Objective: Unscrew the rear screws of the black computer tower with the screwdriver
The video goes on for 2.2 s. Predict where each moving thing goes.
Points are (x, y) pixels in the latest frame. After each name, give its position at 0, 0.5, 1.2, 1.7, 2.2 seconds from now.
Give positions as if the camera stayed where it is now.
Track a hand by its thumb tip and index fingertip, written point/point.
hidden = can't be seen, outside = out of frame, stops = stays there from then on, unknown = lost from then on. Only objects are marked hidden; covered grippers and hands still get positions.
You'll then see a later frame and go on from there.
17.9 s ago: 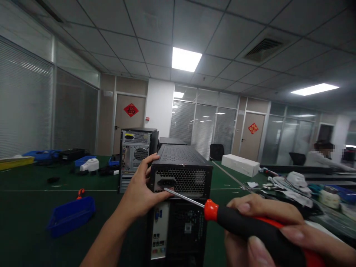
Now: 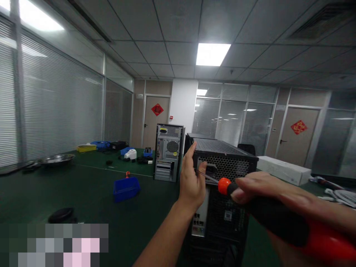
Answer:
red and black screwdriver: (259, 205) (242, 210) (217, 216) (230, 194) hidden
left hand: (204, 163)/(196, 145) (213, 167)/(195, 144) (201, 161)/(189, 144) stops

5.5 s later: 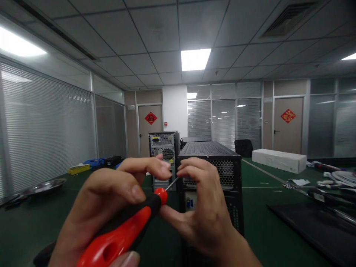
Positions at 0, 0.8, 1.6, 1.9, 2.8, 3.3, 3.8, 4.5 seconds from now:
red and black screwdriver: (139, 215) (128, 223) (141, 224) (144, 216) (142, 219) (141, 220) (117, 225) (129, 225)
left hand: (131, 259)/(127, 206) (117, 225)/(138, 228) (138, 233)/(151, 233) (120, 223)/(158, 198) unknown
right hand: (161, 196)/(172, 177) (177, 178)/(175, 157) (177, 179)/(174, 166) stops

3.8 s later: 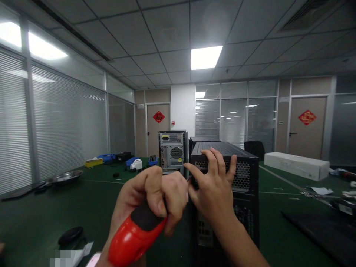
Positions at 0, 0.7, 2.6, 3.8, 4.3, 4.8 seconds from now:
red and black screwdriver: (149, 215) (160, 216) hidden (163, 218) (165, 219) (161, 213)
left hand: (153, 211)/(155, 215) (177, 209)/(177, 223) unknown

